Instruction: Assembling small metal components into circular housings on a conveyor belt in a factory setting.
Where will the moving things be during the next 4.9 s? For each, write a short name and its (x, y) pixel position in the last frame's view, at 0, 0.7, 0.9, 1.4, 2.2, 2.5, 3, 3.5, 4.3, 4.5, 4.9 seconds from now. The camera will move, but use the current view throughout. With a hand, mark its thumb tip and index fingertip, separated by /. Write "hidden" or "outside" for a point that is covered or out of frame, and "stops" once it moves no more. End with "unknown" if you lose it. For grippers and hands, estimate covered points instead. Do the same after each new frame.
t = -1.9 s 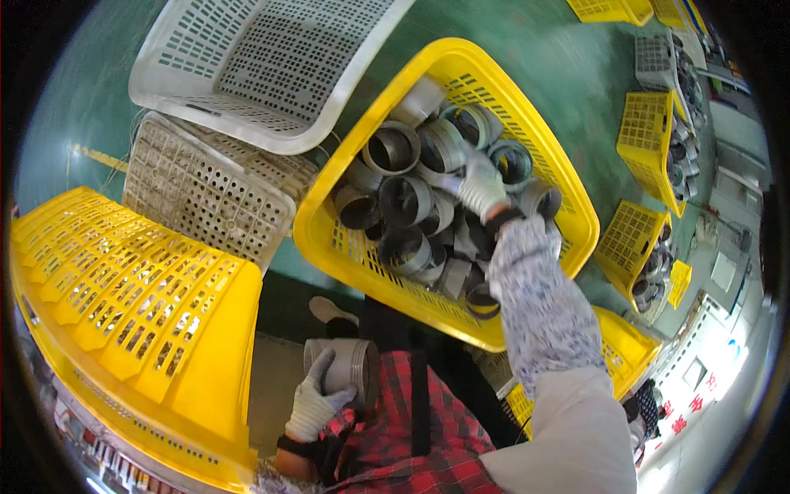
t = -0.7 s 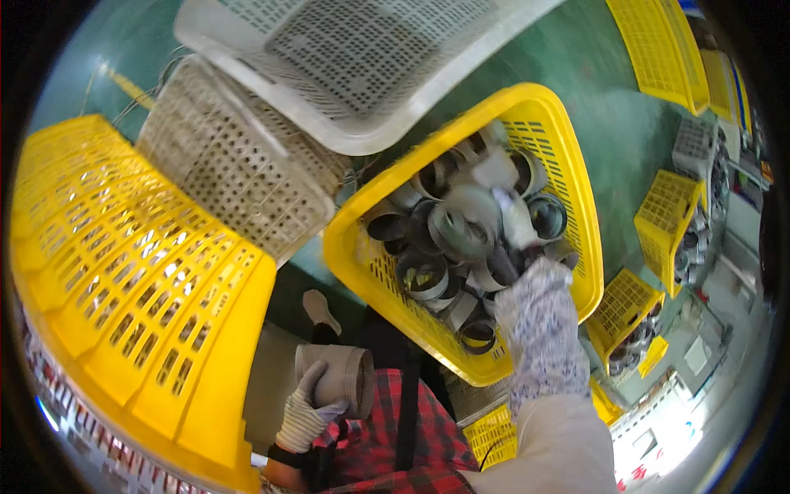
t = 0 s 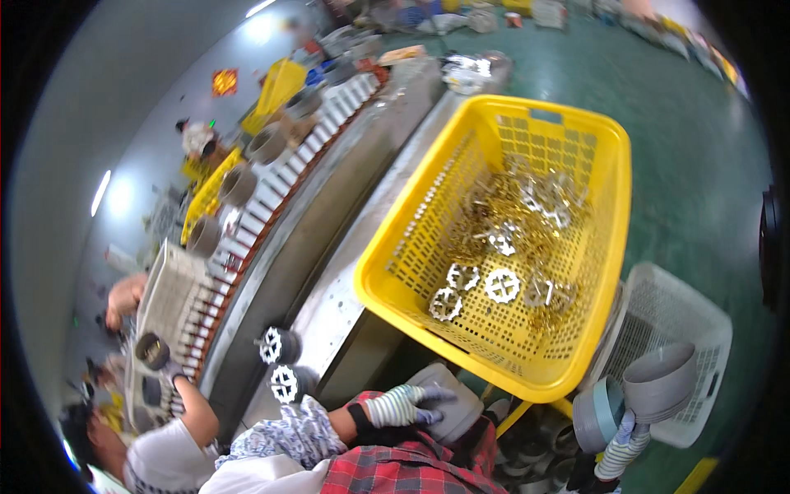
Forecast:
gray ring housing: (447, 405) (341, 237) (383, 217) (383, 217) (383, 217) (383, 217) (361, 203) (473, 182) stops
gray threaded ring housing: (430, 388) (335, 230) (344, 217) (372, 236) (311, 245) (324, 214) (393, 160) stops
gray ring housing: (659, 382) (519, 260) (505, 228) (504, 195) (533, 160) stops
teal and gray ring housing: (599, 415) (474, 336) (487, 306) (559, 227) (463, 233) (465, 242) (411, 291) (400, 268) (260, 367) (285, 388) (325, 377)
notched metal wheel insert: hidden hidden hidden hidden hidden hidden hidden hidden (520, 264) (537, 341) (539, 432)
left hand: (441, 417)/(453, 397) (347, 262)/(370, 245) (362, 249)/(363, 219) (315, 215)/(333, 204) (323, 282)/(335, 274) (338, 245)/(348, 238) (355, 220)/(358, 217) (320, 216)/(323, 212) (258, 381)/(258, 370) (274, 398)/(272, 387) (308, 382)/(308, 375)
right hand: (629, 415)/(636, 401) (503, 318)/(504, 304) (495, 282)/(494, 268) (505, 223)/(514, 218) (494, 188)/(486, 189) (505, 218)/(495, 221) (468, 241)/(432, 266) (445, 252)/(425, 255) (478, 254)/(487, 237) (549, 427)/(562, 416) (556, 423)/(567, 428)

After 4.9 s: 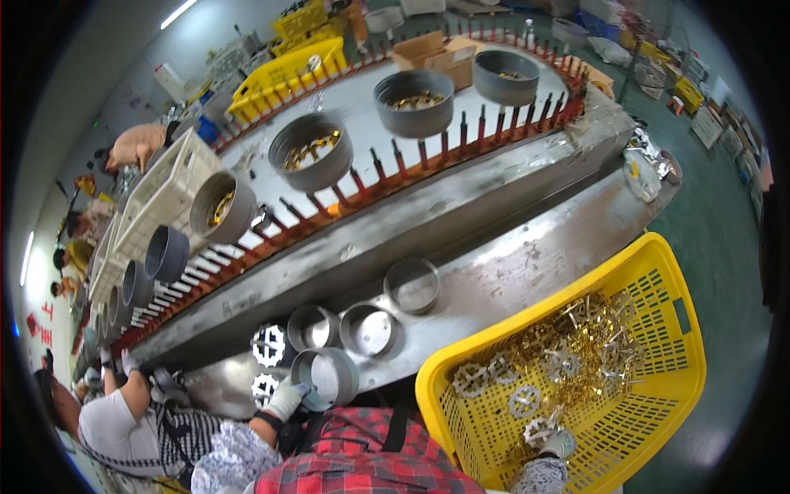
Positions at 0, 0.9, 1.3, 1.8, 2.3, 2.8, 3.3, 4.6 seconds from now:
teal and gray ring housing: (325, 378) (413, 234) (412, 244) (410, 241) (401, 240) (401, 239) (398, 238) (281, 238)
notched metal wheel insert: (541, 432) (421, 254) (412, 244) (410, 245) (400, 243) (400, 242) (397, 241) (277, 240)
left hand: (308, 383)/(307, 376) (392, 262)/(389, 233) (386, 247)/(383, 214) (386, 252)/(387, 220) (376, 258)/(372, 231) (375, 253)/(371, 229) (372, 247)/(361, 228) (310, 272)/(312, 265)
right hand: (558, 423)/(569, 427) (446, 238)/(440, 224) (441, 225)/(444, 215) (441, 228)/(439, 223) (427, 221)/(424, 217) (421, 222)/(420, 207) (416, 220)/(416, 206) (529, 298)/(537, 294)

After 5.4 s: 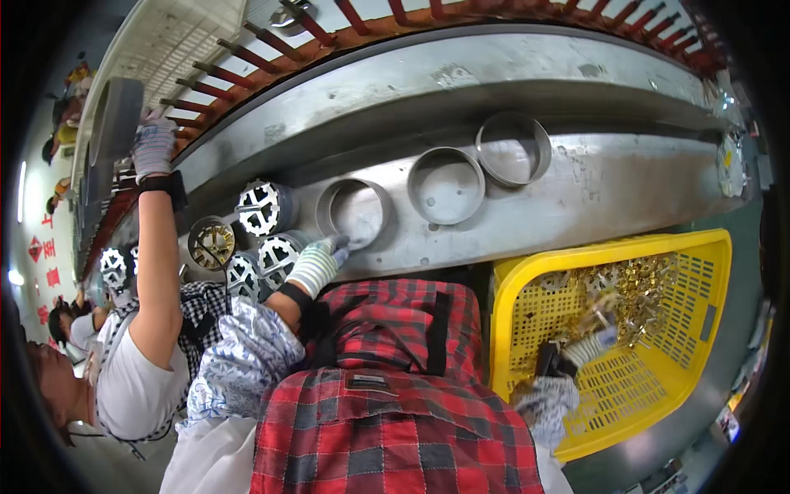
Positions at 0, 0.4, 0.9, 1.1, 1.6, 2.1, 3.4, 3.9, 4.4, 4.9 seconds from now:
gray ring housing: (446, 186) (446, 186) (446, 186) (446, 186) (446, 186) (446, 186) (393, 194) (406, 204) stops
gray threaded ring housing: (353, 214) (342, 221) (337, 224) (337, 224) (345, 216) (304, 205) stops
notched metal wheel insert: (597, 311) (373, 247) (373, 227) (374, 228) (364, 220) (299, 204) stops
notched metal wheel insert: hidden hidden hidden hidden hidden hidden (407, 248) (409, 201) (409, 203) (399, 201)
left hand: (344, 249)/(343, 238) (318, 238)/(321, 224) (343, 240)/(339, 219) (344, 240)/(338, 218) (344, 242)/(345, 232) (357, 237)/(364, 231) (396, 251)/(397, 213) (386, 217)/(373, 187) (387, 213)/(382, 190) (383, 218)/(373, 199)
right hand: (611, 313)/(601, 303) (356, 252)/(370, 237) (345, 229)/(349, 218) (346, 225)/(349, 213) (342, 224)/(342, 207) (556, 260)/(563, 242) (418, 304)/(429, 262) (403, 200)/(408, 181) stops

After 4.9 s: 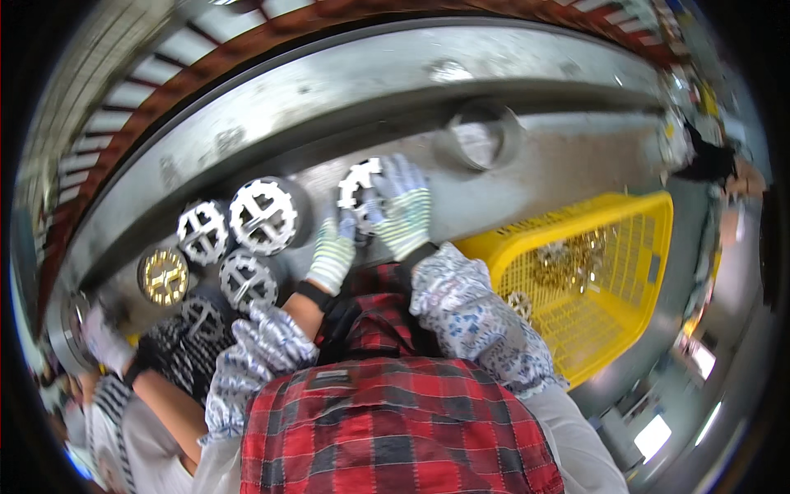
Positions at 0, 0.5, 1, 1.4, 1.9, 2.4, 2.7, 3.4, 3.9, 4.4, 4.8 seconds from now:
gray ring housing: (369, 198) (323, 181) stops
gray ring housing: (483, 135) (483, 135) (466, 146) (406, 183) stops
notched metal wheel insert: (365, 195) (321, 180) stops
notched metal wheel insert: hidden hidden hidden (552, 250) (432, 215) (404, 192) (403, 186) (402, 184) (404, 186) stops
left hand: (348, 214)/(331, 194) (352, 232)/(354, 227) (441, 182)/(443, 172) (379, 229)/(380, 210) (410, 230)/(390, 196) (384, 208)/(365, 177) (374, 205)/(365, 170) (387, 199)/(373, 169) (390, 219)/(361, 192) (392, 199)/(369, 188) (395, 200)/(372, 185)
right hand: (370, 194)/(373, 176) (509, 208)/(520, 195) (518, 224)/(510, 221) (565, 247)/(575, 244) (468, 191)/(464, 173) (430, 162)/(430, 162) (423, 156)/(436, 147) (420, 180)/(413, 150) (409, 175)/(404, 162) (413, 175)/(407, 162) (416, 176)/(410, 161)

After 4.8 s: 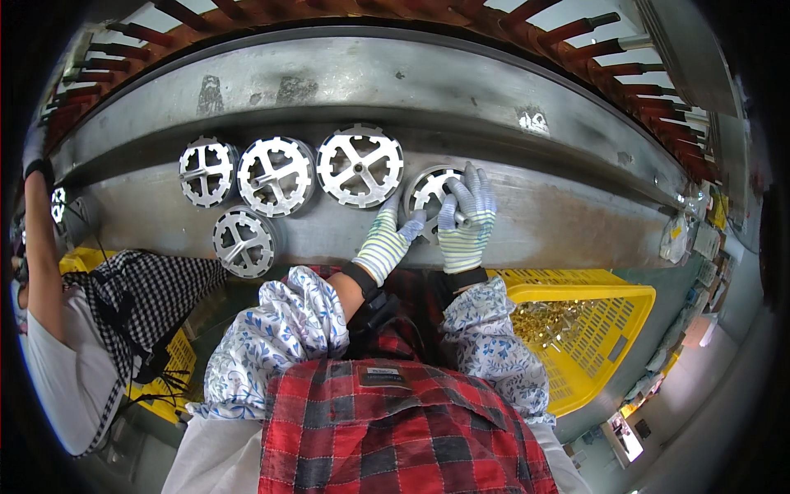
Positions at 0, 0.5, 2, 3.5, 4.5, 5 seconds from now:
blue-gray ring housing: hidden hidden hidden hidden (343, 350) (350, 387)
blue-gray ring housing: hidden hidden hidden hidden (331, 349) (350, 384)
left hand: (419, 212)/(399, 188) (425, 215)/(404, 182) (403, 212)/(396, 194) (371, 416)/(372, 413) (329, 352)/(332, 346) (336, 395)/(334, 395)
right hand: (451, 198)/(452, 182) (452, 198)/(453, 183) (430, 200)/(441, 187) (336, 403)/(328, 401) (336, 367)/(329, 376) (307, 372)/(308, 373)

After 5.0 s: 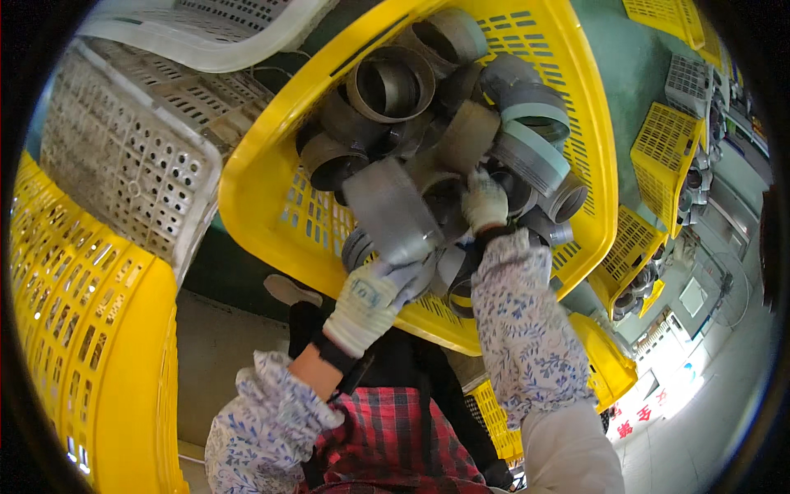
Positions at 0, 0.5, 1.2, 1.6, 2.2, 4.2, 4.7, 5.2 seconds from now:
blue-gray ring housing: (391, 212) outside outside outside (242, 486) stops
blue-gray ring housing: (374, 257) (331, 489) outside (265, 490) (251, 462) (267, 417) (287, 377) (289, 433)
light gray ring housing: (467, 137) (513, 238) hidden outside (195, 466) (208, 478) (211, 466) (217, 475)
gray ring housing: (444, 204) (457, 342) outside outside (168, 481) (177, 470) stops
small gray ring housing: hidden (553, 274) hidden outside (177, 478) (136, 451) stops
left hand: (417, 292)/(426, 276) outside outside (263, 493)/(253, 481) (256, 455)/(253, 451) (311, 434)/(298, 416) (367, 461)/(363, 452) (294, 444)/(287, 433)
right hand: (462, 190)/(468, 173) (497, 323)/(504, 300) outside outside (182, 479)/(177, 467) (216, 474)/(211, 479) (202, 465)/(188, 468) (214, 469)/(196, 475)

